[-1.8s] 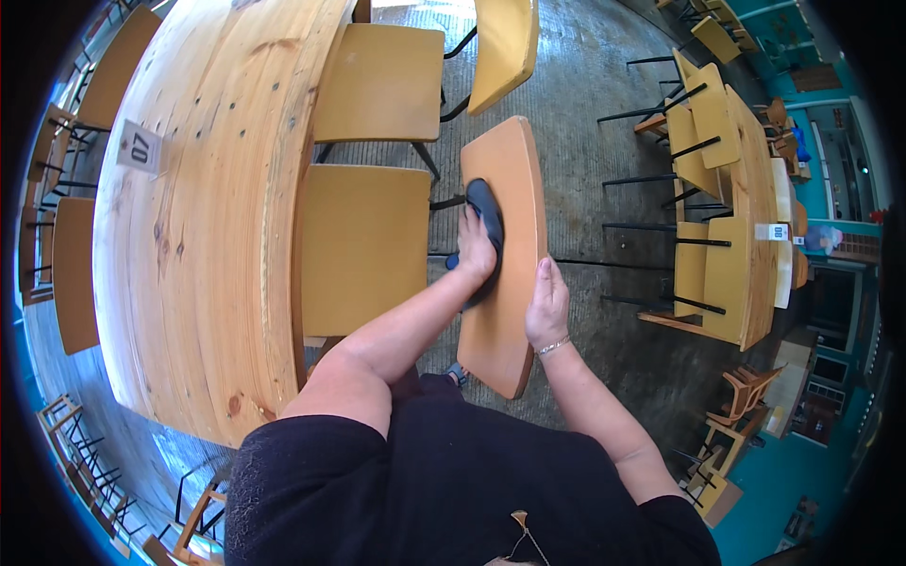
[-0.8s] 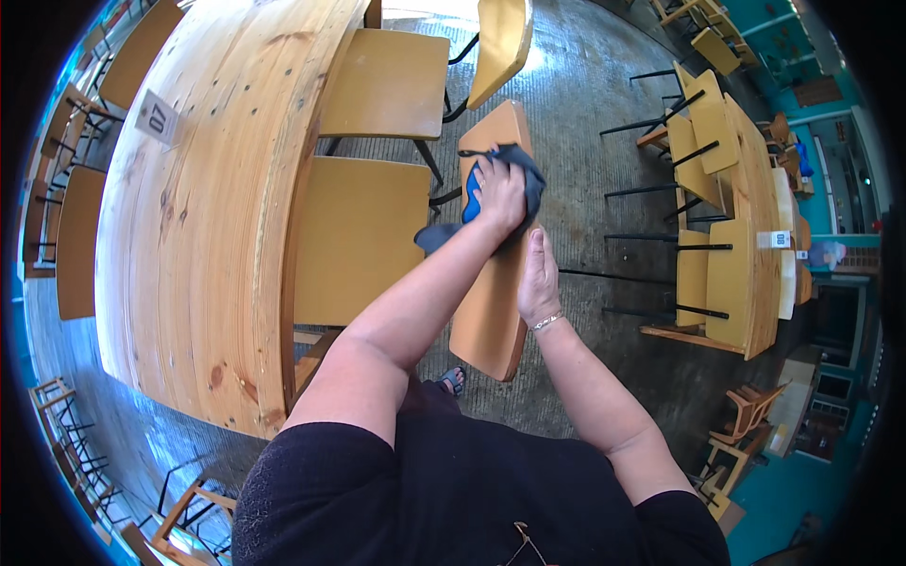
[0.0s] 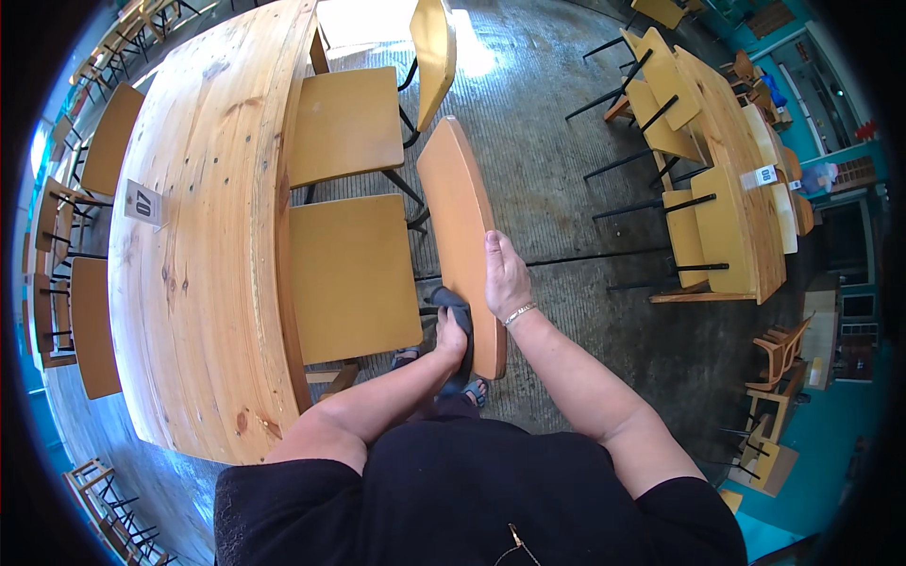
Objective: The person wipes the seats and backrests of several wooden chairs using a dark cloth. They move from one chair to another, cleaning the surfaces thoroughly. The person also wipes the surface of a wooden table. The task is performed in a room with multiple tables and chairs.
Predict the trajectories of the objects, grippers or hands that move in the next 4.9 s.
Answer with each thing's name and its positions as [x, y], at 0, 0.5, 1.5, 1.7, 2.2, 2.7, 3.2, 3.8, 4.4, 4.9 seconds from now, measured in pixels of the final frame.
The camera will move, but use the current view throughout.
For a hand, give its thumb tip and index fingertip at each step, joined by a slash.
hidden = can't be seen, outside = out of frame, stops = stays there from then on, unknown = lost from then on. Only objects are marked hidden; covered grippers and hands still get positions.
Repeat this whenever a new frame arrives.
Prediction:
dark blue and black cloth: [453, 314] [461, 347] [570, 324] [493, 312] [437, 147] [506, 257] [425, 190] [426, 267] [608, 308] [617, 246]
left hand: [452, 304]/[444, 305] [440, 311]/[465, 309] [422, 286]/[442, 277] [420, 295]/[458, 285] [492, 322]/[459, 295] [498, 283]/[451, 257] [479, 277]/[446, 252] [478, 271]/[446, 246] [525, 203]/[511, 191] unknown
right hand: [494, 234]/[490, 232] [470, 226]/[481, 226] [584, 302]/[582, 276] [474, 333]/[475, 303] [427, 141]/[453, 108] [516, 225]/[501, 238] [435, 171]/[426, 183] [432, 244]/[425, 261] [611, 304]/[613, 308] [646, 278]/[644, 280]

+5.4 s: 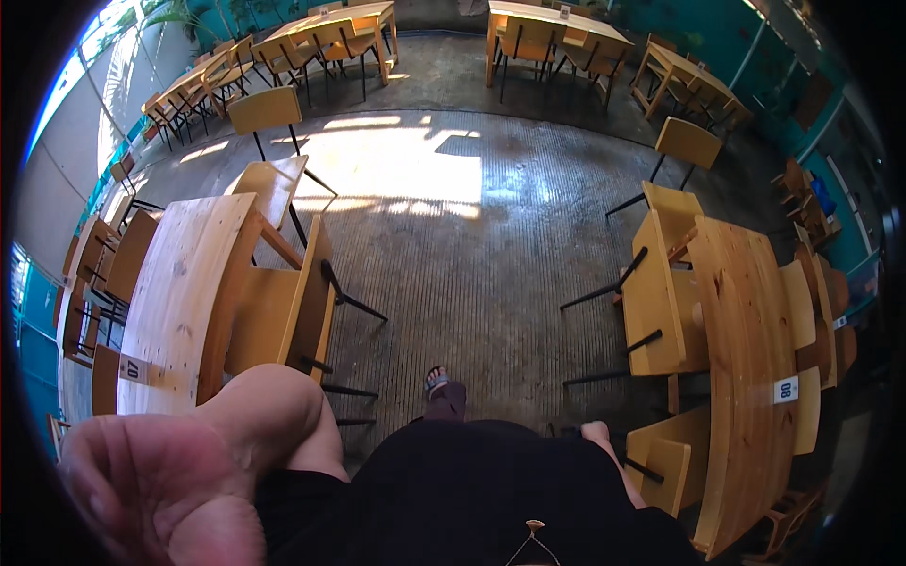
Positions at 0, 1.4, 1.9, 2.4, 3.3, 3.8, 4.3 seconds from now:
dark blue and black cloth: [569, 434] hidden hidden [387, 86] [309, 75] [245, 112] [212, 141]
right hand: [584, 428]/[587, 431] [530, 169]/[534, 171] [493, 113]/[500, 117] [405, 77]/[408, 79] [309, 72]/[313, 73] [238, 102]/[241, 106] [200, 144]/[206, 145]

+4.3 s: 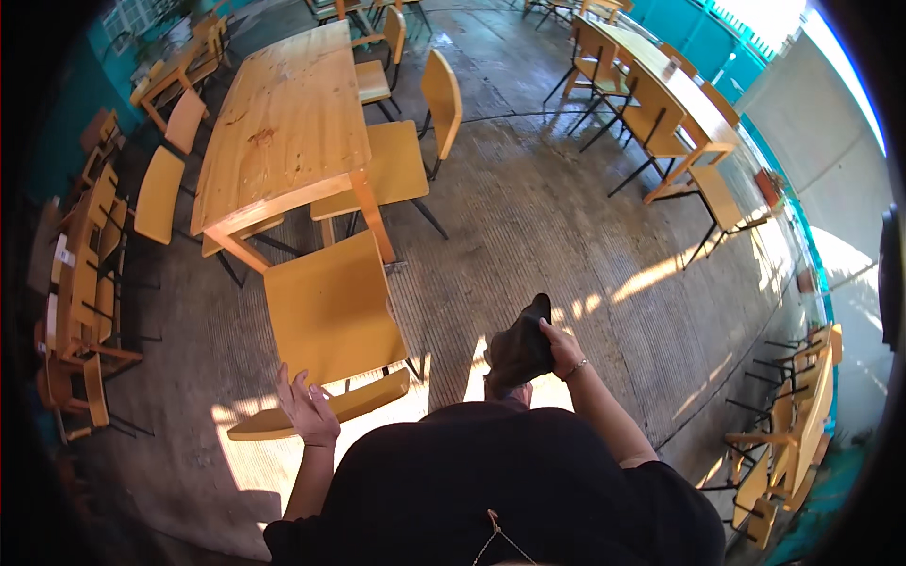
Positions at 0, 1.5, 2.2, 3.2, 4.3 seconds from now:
dark blue and black cloth: [520, 347] [338, 299] [330, 271] [287, 299] [385, 341]
left hand: [311, 385]/[306, 374] [298, 421]/[273, 430] [307, 433]/[277, 446] [305, 417]/[266, 435] [311, 421]/[271, 441]
right hand: [542, 319]/[528, 332] [333, 292]/[323, 276] [325, 286]/[308, 273] [277, 331]/[263, 316] [401, 356]/[380, 370]

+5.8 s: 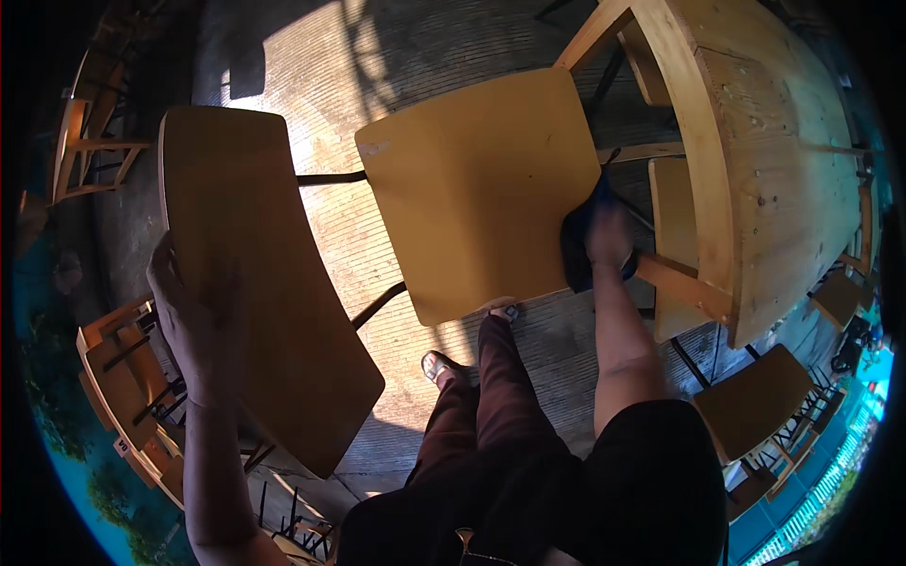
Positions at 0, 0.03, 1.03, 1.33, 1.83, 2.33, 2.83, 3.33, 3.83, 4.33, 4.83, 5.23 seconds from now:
dark blue and black cloth: [590, 238] [591, 241] [447, 361] [509, 201] [501, 191] [408, 246] [545, 126] [409, 266] [531, 114] [460, 122] [569, 196] [478, 254]
left hand: [229, 268]/[172, 230] [230, 265]/[173, 228] [235, 231]/[182, 213] [233, 233]/[179, 211] [228, 261]/[176, 229] [227, 265]/[172, 226] [229, 270]/[170, 230] [226, 265]/[173, 230] [225, 270]/[170, 232] [212, 277]/[167, 243] [216, 271]/[171, 236] [224, 248]/[177, 220]
right hand: [602, 208]/[614, 213] [604, 214]/[618, 218] [436, 342]/[445, 335] [487, 262]/[512, 242] [486, 172]/[519, 148] [405, 263]/[392, 237] [539, 108]/[566, 89] [404, 281]/[393, 253] [528, 102]/[562, 88] [463, 86]/[478, 80] [595, 181]/[610, 188] [476, 285]/[476, 255]

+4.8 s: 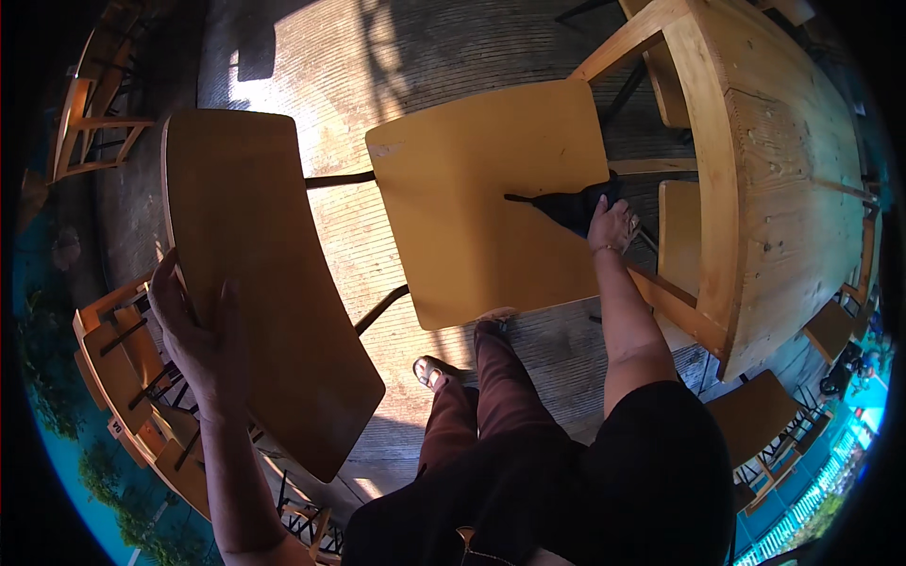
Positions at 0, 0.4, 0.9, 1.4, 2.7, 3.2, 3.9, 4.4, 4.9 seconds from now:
dark blue and black cloth: [578, 208] [483, 261] [439, 404] [290, 224] [235, 180] [301, 93] [382, 432] outside [282, 409]
left hand: [225, 282]/[178, 246] [234, 262]/[185, 231] [186, 239]/[206, 212] [175, 240]/[205, 194] [169, 274]/[205, 232] [168, 264]/[199, 228] [188, 223]/[221, 214] [247, 379]/[267, 369] [266, 419]/[255, 390]
right hand: [605, 197]/[619, 204] [478, 291]/[481, 261] [446, 383]/[428, 367] [237, 224]/[236, 177] [210, 237]/[193, 157] [251, 87]/[264, 86] [364, 409]/[346, 389] outside [258, 504]/[251, 452]

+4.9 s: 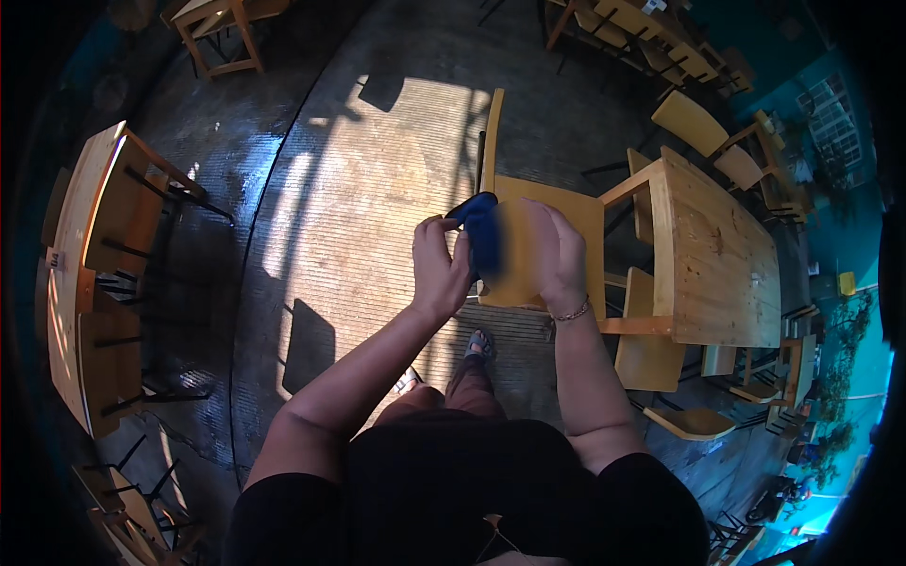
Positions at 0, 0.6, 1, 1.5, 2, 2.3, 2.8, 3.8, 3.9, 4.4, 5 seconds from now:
dark blue and black cloth: [481, 233] [480, 171] [490, 176] [492, 158] [493, 174] [483, 135] [471, 175] [457, 247] [458, 254] [458, 316] [475, 231]
left hand: [463, 235]/[445, 226] [500, 183]/[475, 177] [504, 183]/[490, 176] [494, 131]/[487, 130] [506, 155]/[506, 158] [514, 120]/[514, 120] [500, 157]/[499, 152] [481, 231]/[477, 237] [482, 238]/[478, 243] [478, 313]/[473, 296] [503, 246]/[498, 240]
right hand: [536, 215]/[522, 205] [552, 143]/[539, 147] [485, 100]/[500, 90] [494, 105]/[512, 96] [501, 105]/[518, 99] [501, 107]/[518, 99] [507, 107]/[522, 101] [502, 97]/[520, 105] [499, 95]/[520, 103] [505, 194]/[522, 193] [524, 461]/[528, 467]

